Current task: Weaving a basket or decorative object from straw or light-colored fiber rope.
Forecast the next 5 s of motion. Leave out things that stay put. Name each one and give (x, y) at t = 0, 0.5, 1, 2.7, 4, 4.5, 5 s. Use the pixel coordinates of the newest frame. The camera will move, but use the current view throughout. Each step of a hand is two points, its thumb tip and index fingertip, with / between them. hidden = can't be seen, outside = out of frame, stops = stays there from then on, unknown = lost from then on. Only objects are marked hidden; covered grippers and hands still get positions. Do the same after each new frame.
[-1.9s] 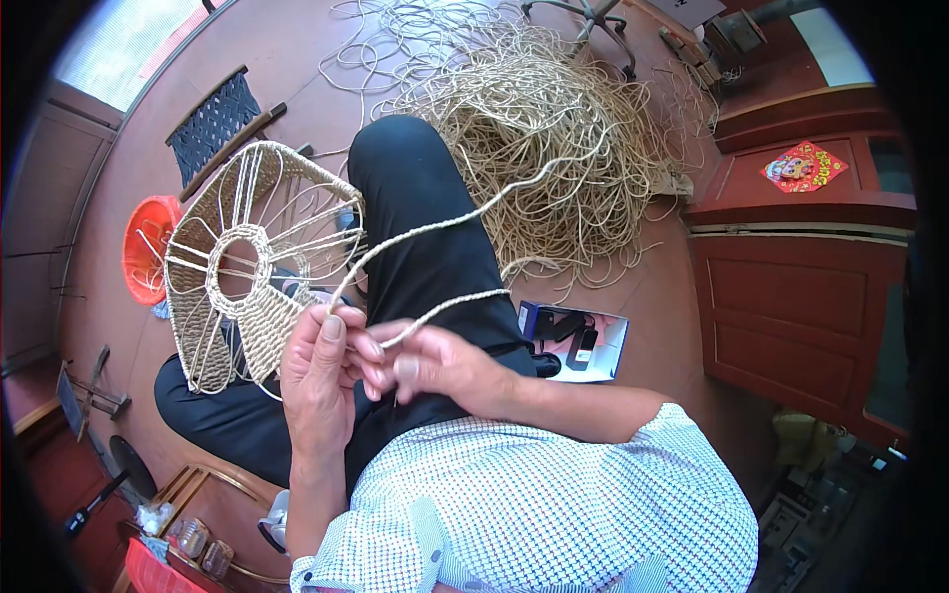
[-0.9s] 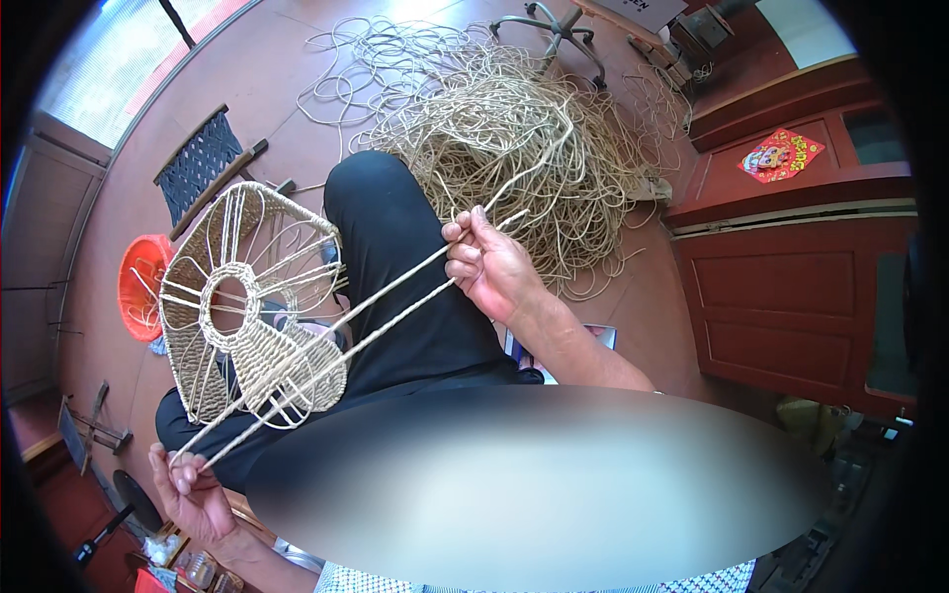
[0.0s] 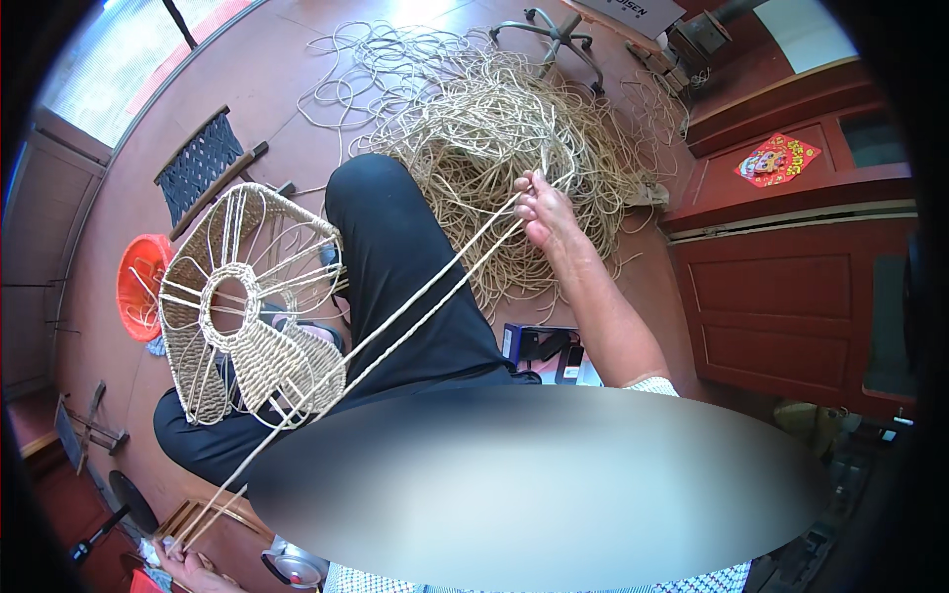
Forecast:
length of twisted straw rope: (371, 344) (396, 346) (425, 360) (396, 330) (372, 359) (367, 366) (357, 382)
left hand: (146, 533)/(156, 537) (151, 523)/(160, 524) (159, 541)/(171, 541) (382, 377)/(394, 386) (309, 480)/(316, 491) (269, 465)/(284, 480) (262, 470)/(279, 486)
right hand: (541, 169)/(527, 174) (551, 165)/(538, 165) (554, 169)/(540, 172) (421, 273)/(393, 303) (460, 223)/(428, 239) (483, 206)/(458, 230) (533, 142)/(532, 172)

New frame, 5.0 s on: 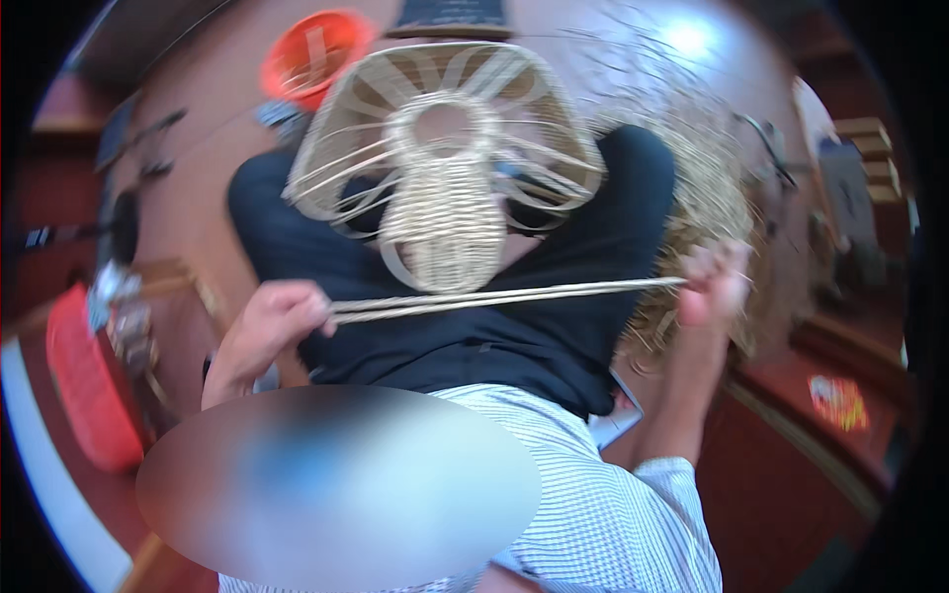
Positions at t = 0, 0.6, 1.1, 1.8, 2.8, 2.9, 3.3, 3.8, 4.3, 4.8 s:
length of twisted straw rope: (497, 296) (395, 218) (151, 241) (257, 299) (310, 309) (308, 309) (321, 307) (316, 301) (324, 288) (293, 260)
orange-handled scissors: hidden hidden hidden (293, 328) (293, 328) (300, 317) (236, 325) (75, 347) (139, 360) (111, 357)
left hand: (322, 305)/(320, 332) (153, 280)/(160, 297) (95, 361)/(104, 355) (211, 228)/(208, 224) (338, 302)/(338, 300) (357, 304)/(350, 301) (369, 283)/(361, 281) (220, 298)/(235, 311) (278, 357)/(334, 343) (258, 342)/(311, 313)
right hand: (737, 235)/(724, 254) (834, 226)/(826, 212) outside (244, 243)/(254, 246) (305, 232)/(323, 240) (312, 215)/(328, 228) (335, 223)/(348, 236) (325, 236)/(334, 232) (326, 242)/(329, 234) (329, 263)/(324, 252)

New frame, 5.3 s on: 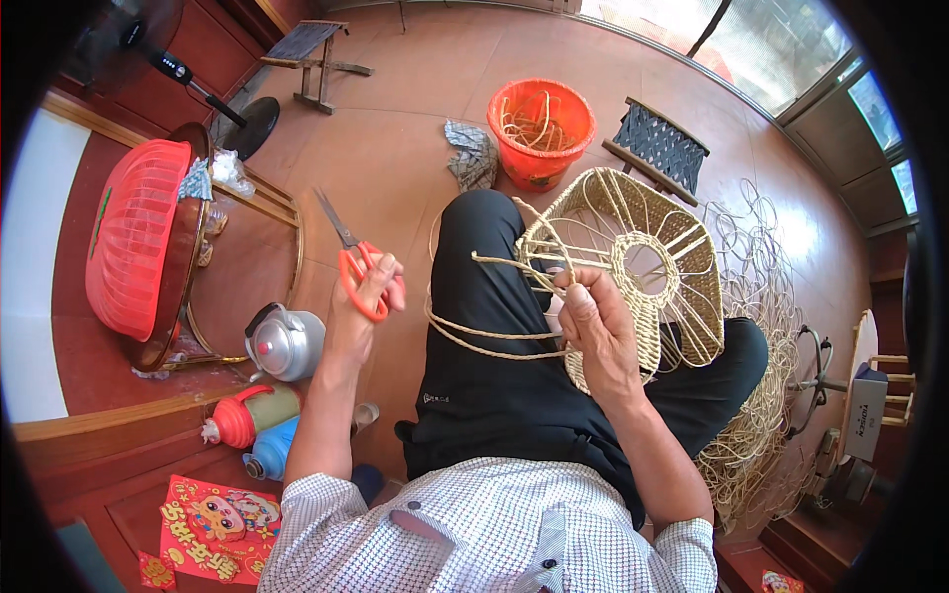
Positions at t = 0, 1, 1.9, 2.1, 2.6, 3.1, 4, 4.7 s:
length of twisted straw rope: (512, 337) (573, 266) (547, 254) (515, 257) (532, 351) (536, 347) (519, 335) (511, 328)
left hand: (392, 262)/(399, 278) (511, 314)/(519, 303) (286, 145)/(284, 159) (386, 173)/(393, 163) (549, 420)/(563, 402) (557, 413)/(556, 417) (586, 385)/(588, 385) (585, 383)/(590, 381)
right hand: (574, 287)/(557, 286) (579, 282)/(553, 282) (789, 353)/(783, 334) (714, 362)/(700, 349) (645, 406)/(631, 399) (626, 406)/(625, 401) (641, 395)/(641, 387) (607, 401)/(588, 404)

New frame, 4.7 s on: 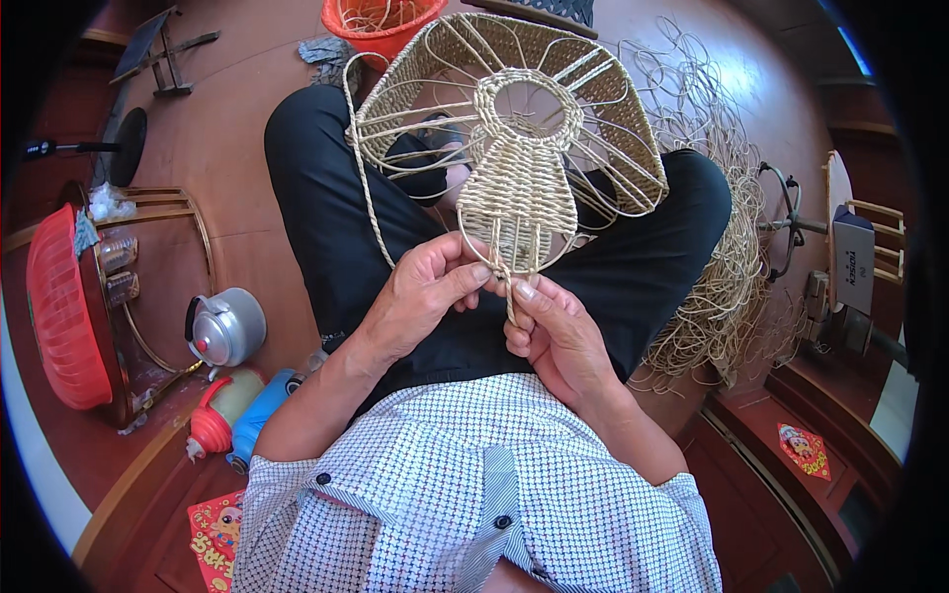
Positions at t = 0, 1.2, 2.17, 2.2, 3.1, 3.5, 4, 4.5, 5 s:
left hand: (488, 267)/(499, 262) (483, 252)/(497, 253) (494, 257)/(502, 264) (494, 255)/(501, 263) (481, 248)/(486, 257) stops
right hand: (524, 283)/(502, 292) (559, 262)/(567, 242) (500, 282)/(519, 273) (502, 289)/(519, 281) (506, 229)/(497, 237) (515, 226)/(503, 233) (535, 223)/(512, 225) (501, 276)/(527, 257) (527, 295)/(531, 299)

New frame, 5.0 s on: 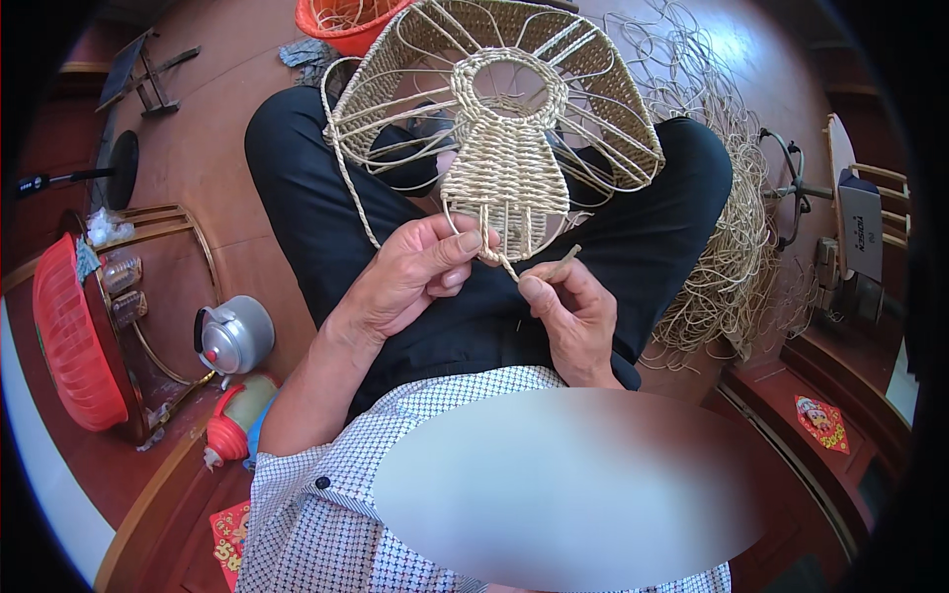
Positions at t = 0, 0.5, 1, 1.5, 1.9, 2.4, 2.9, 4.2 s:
left hand: (472, 232)/(492, 243) (474, 239)/(488, 239) (475, 234)/(491, 214) (475, 235)/(496, 209) (478, 232)/(494, 205) (478, 244)/(493, 225) (479, 241)/(492, 231) (479, 232)/(495, 210)
right hand: (524, 280)/(528, 285) (521, 228)/(504, 231) (547, 244)/(535, 219) (500, 251)/(518, 239) (511, 277)/(522, 269) (521, 260)/(512, 265) (509, 231)/(499, 229) (530, 268)/(538, 265)

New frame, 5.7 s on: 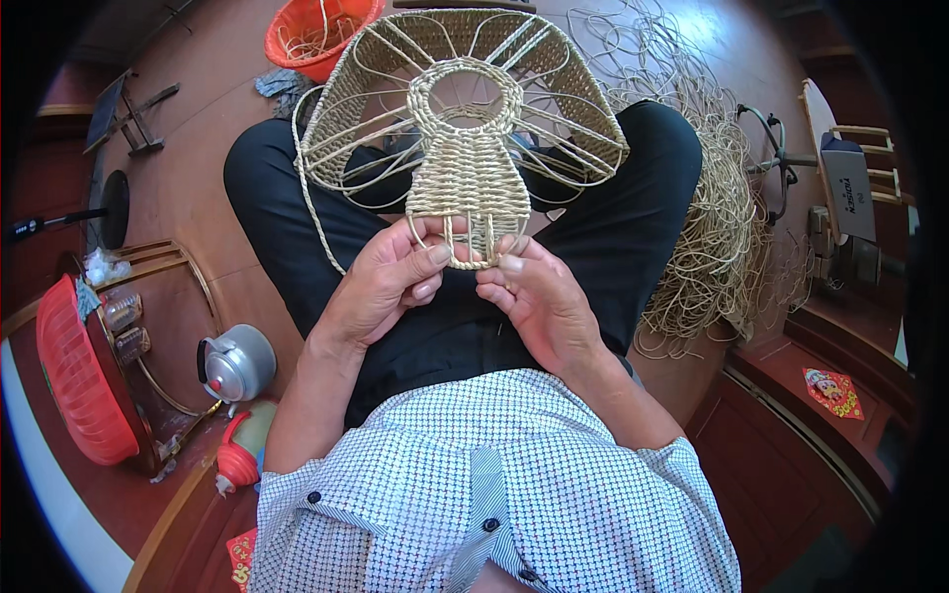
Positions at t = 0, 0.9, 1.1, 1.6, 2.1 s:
right hand: (520, 244)/(499, 246) (505, 271)/(502, 247) (500, 270)/(499, 251) (500, 265)/(506, 253) (505, 259)/(510, 231)

